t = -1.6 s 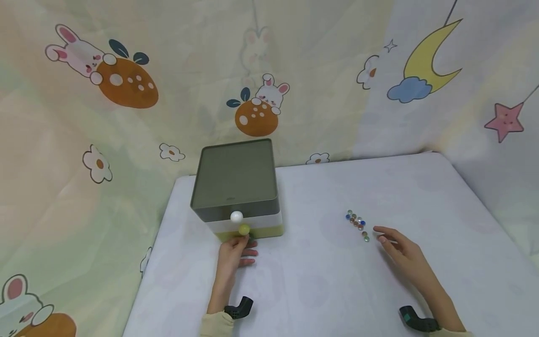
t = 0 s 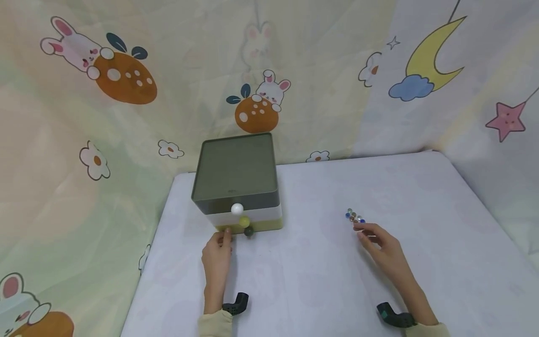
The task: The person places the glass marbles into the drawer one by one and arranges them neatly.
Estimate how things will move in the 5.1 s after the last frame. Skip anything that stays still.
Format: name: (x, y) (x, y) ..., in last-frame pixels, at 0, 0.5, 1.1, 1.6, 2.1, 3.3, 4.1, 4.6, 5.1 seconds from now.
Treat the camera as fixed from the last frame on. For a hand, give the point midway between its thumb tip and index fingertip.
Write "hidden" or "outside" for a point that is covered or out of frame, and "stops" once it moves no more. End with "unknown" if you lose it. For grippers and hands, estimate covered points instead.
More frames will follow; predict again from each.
yellow-green drawer with dark knob: (249, 227) (249, 227) (249, 227) (249, 227) (249, 227) (249, 227) (247, 236) (247, 244) (247, 253)
left hand: (230, 233) (211, 223) (212, 214) (213, 214) (214, 214) (215, 212) (215, 214) (217, 219) (217, 224)
right hand: (360, 232) (333, 237) (307, 240) (285, 240) (266, 237) (247, 233) (246, 251) (245, 268) (245, 290)

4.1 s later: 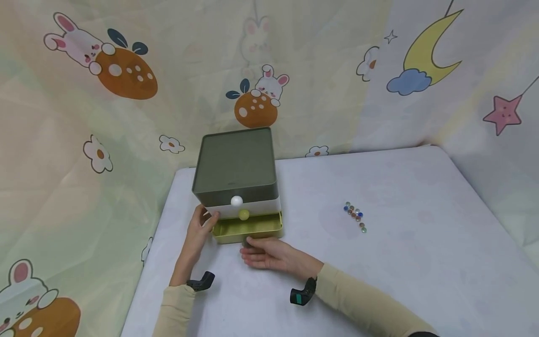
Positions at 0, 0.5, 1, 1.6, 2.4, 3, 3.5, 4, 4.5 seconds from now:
yellow-green drawer with dark knob: (247, 228) (246, 236) (246, 245) (247, 248) (247, 241) stops
left hand: (215, 208) (217, 213) (218, 218) (217, 223) stops
right hand: (246, 243) (245, 260) (245, 281) (247, 291) (268, 292) (309, 258) (341, 227) (364, 216) (371, 218)

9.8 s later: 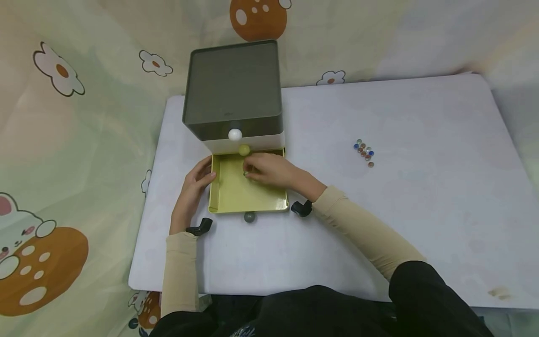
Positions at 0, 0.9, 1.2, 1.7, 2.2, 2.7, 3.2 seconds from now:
clear green glass marble: (245, 173) (246, 173) (248, 174) (249, 173) (264, 207) stops
right hand: (248, 174) (249, 174) (251, 174) (251, 173) (254, 169) (272, 167) (289, 169)

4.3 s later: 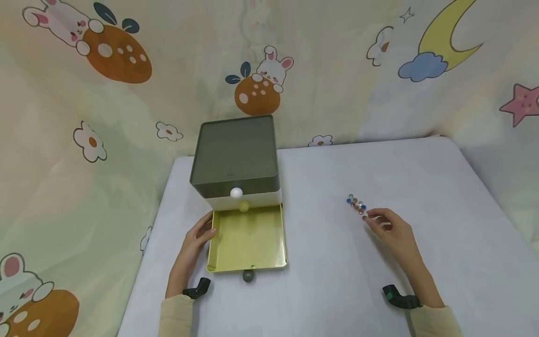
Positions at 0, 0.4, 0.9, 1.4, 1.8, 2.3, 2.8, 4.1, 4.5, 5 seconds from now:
orange-red glass marble: (364, 217) (364, 217) (364, 217) (364, 218) (364, 218) (357, 214) (330, 213) (265, 221) (257, 223) (252, 226)
right hand: (371, 218) (374, 222) (371, 223) (369, 222) (369, 222) (361, 218) (333, 217) (268, 226) (260, 227) (254, 230)

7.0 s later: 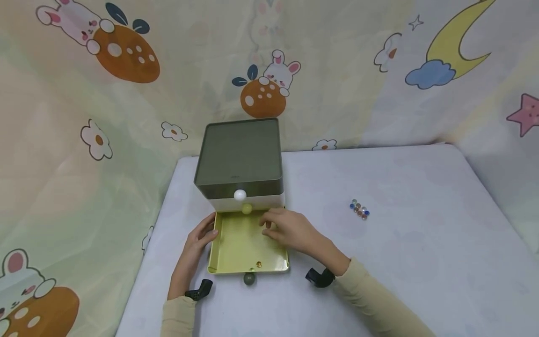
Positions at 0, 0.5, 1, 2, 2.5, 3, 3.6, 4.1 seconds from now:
right hand: (263, 232) (276, 229) (306, 222) (362, 210) (372, 213) (370, 215) (369, 215) (368, 220)

